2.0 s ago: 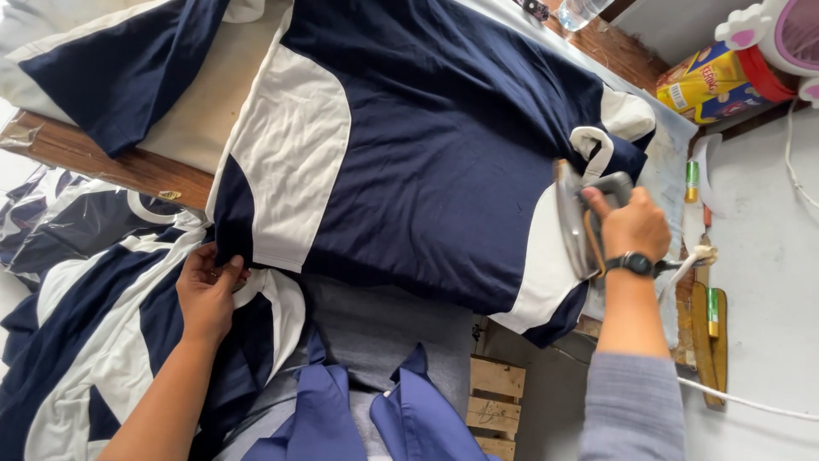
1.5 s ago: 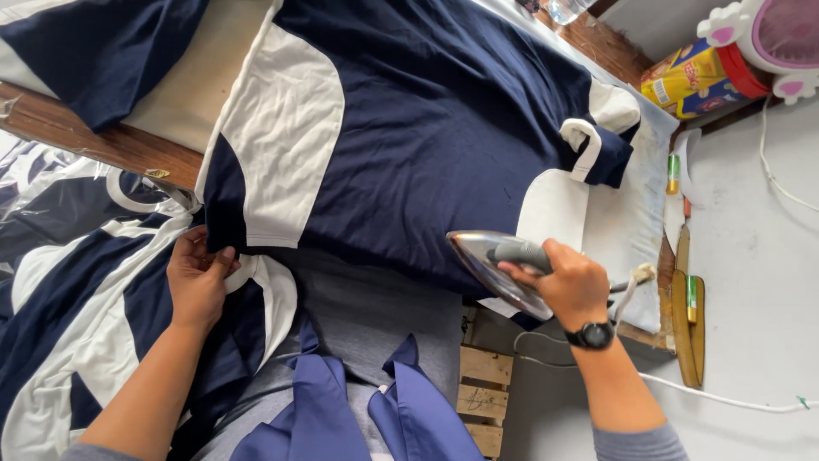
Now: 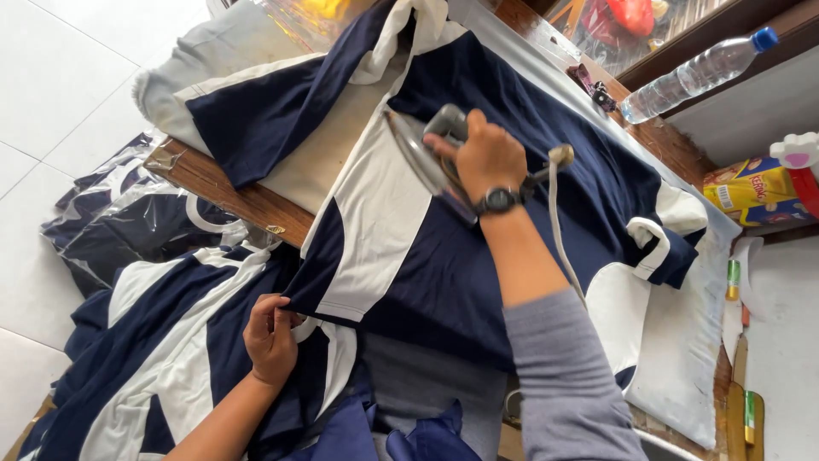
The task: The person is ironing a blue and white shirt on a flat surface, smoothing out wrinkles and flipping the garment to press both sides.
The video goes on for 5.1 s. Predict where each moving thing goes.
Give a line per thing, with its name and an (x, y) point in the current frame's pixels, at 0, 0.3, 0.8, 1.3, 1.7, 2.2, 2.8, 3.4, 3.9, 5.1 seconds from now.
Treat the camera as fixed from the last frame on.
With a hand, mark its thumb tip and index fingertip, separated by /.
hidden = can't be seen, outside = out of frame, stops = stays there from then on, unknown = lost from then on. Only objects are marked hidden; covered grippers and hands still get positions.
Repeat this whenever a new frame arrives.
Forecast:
gray electric iron: (442, 160) (419, 214) (429, 171) (492, 216) (553, 340) (582, 270) (460, 148) (665, 336) (623, 316) (429, 217)
navy and white shirt: (480, 224) (484, 217) (496, 214) (517, 212) (517, 212) (517, 212) (517, 212) (517, 212) (519, 218) (516, 223)
left hand: (280, 307)/(287, 303) (281, 305)/(283, 302) (270, 306)/(273, 302) (320, 218)/(327, 218) (414, 184)/(397, 137) (400, 169)/(377, 125) (375, 158)/(352, 120) (372, 156)/(349, 120) (311, 204)/(311, 187) (297, 291)/(278, 267)
right hand: (424, 138)/(471, 135) (398, 213)/(444, 192) (403, 145)/(447, 148) (462, 192)/(499, 188) (505, 331)/(535, 311) (545, 250)/(584, 263) (433, 122)/(462, 125) (648, 297)/(680, 325) (603, 275)/(635, 294) (378, 192)/(409, 181)

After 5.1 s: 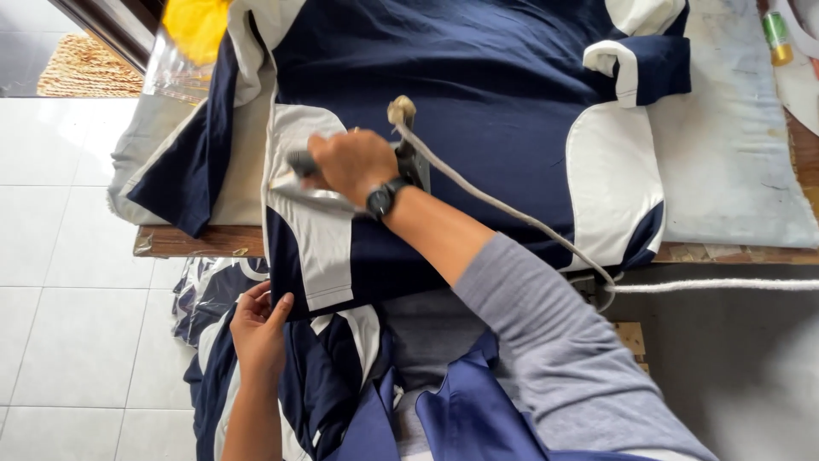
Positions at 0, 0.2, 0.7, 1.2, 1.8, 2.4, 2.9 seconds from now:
gray electric iron: (352, 177) (344, 129) (474, 226) (640, 156) (761, 152) (770, 155) (770, 155)
navy and white shirt: (454, 134) (461, 142) (461, 128) (461, 128) (461, 128) (486, 198) (493, 199)
left hand: (294, 293)/(273, 282) (287, 300)/(271, 284) (303, 185)/(290, 165) (354, 166)/(328, 134) (285, 183)/(261, 171) (392, 393)/(368, 390) (490, 437)/(505, 416)
right hand: (309, 181)/(327, 157) (309, 121)/(338, 102) (458, 235)/(483, 202) (620, 129)/(674, 143) (746, 108)/outside (758, 245)/(745, 232) (468, 372)/(469, 377)

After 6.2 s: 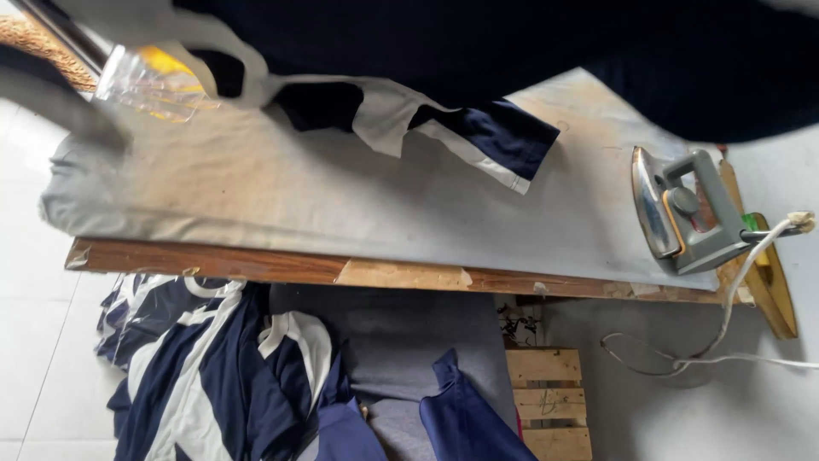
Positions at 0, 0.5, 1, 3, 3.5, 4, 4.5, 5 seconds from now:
navy and white shirt: (448, 51) (397, 244) (400, 186) hidden hidden (421, 126) (407, 153) (404, 145)

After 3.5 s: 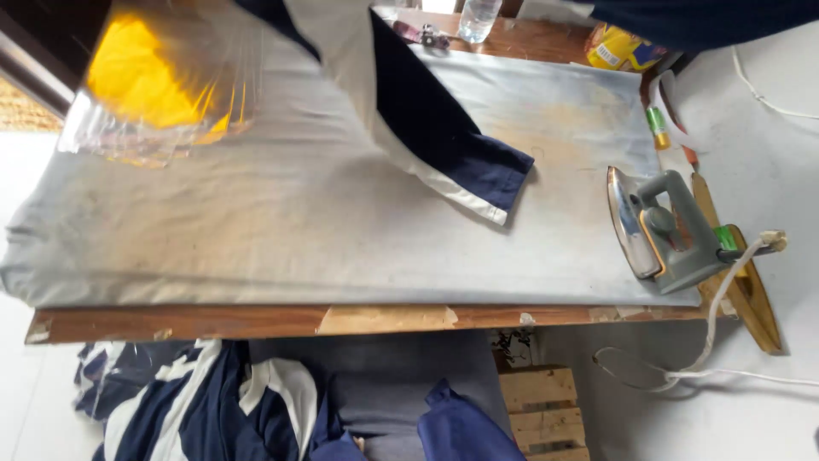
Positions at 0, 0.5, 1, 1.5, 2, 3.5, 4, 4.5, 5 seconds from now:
navy and white shirt: hidden (386, 165) (372, 195) (368, 188) (375, 201) (370, 192) (363, 193) (353, 199) (353, 199)

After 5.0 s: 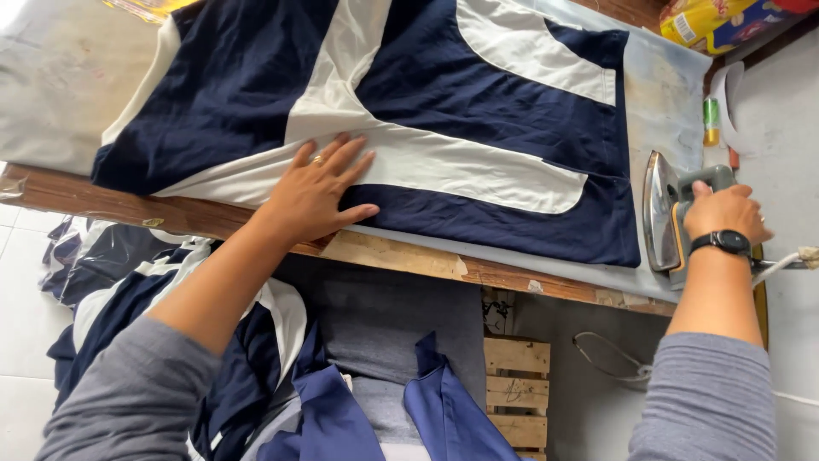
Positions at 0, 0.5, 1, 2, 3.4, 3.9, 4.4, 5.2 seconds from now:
gray electric iron: (685, 218) (504, 222) (422, 184) (313, 185) (461, 157) (462, 176) (530, 159) (579, 227)
navy and white shirt: (384, 122) (395, 117) (399, 122) (408, 114) (408, 114) (394, 112) stops
left hand: (376, 209)/(373, 153) (159, 154)/(133, 131) (130, 130)/(123, 124) (152, 114)/(144, 108) (129, 104)/(119, 107) (361, 151)/(370, 125) (377, 185)/(368, 118) (371, 207)/(367, 122)
right hand: (704, 180)/(738, 195) (499, 215)/(552, 201) (397, 172)/(455, 161) (294, 187)/(342, 155) (429, 143)/(483, 135) (432, 177)/(479, 158) (496, 145)/(553, 151) (570, 233)/(619, 215)

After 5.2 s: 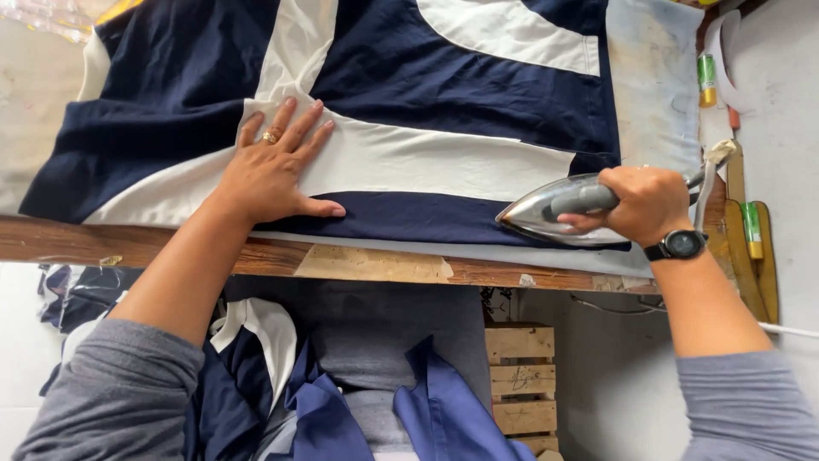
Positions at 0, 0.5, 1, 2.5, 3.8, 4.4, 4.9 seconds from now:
gray electric iron: (569, 211) (480, 190) (422, 136) (686, 189) stops
navy and white shirt: (352, 115) (352, 115) (352, 115) (352, 115) (385, 137) (387, 149) (394, 133)
left hand: (344, 214)/(331, 123) (347, 216)/(331, 122) (347, 214)/(325, 114) (316, 175)/(298, 122) (219, 11)/outside outside outside
right hand: (561, 218)/(612, 193) (460, 184)/(514, 164) (388, 119)/(442, 104) (583, 199)/(607, 177) (399, 232)/(412, 170) (394, 258)/(415, 172) (396, 247)/(418, 164)

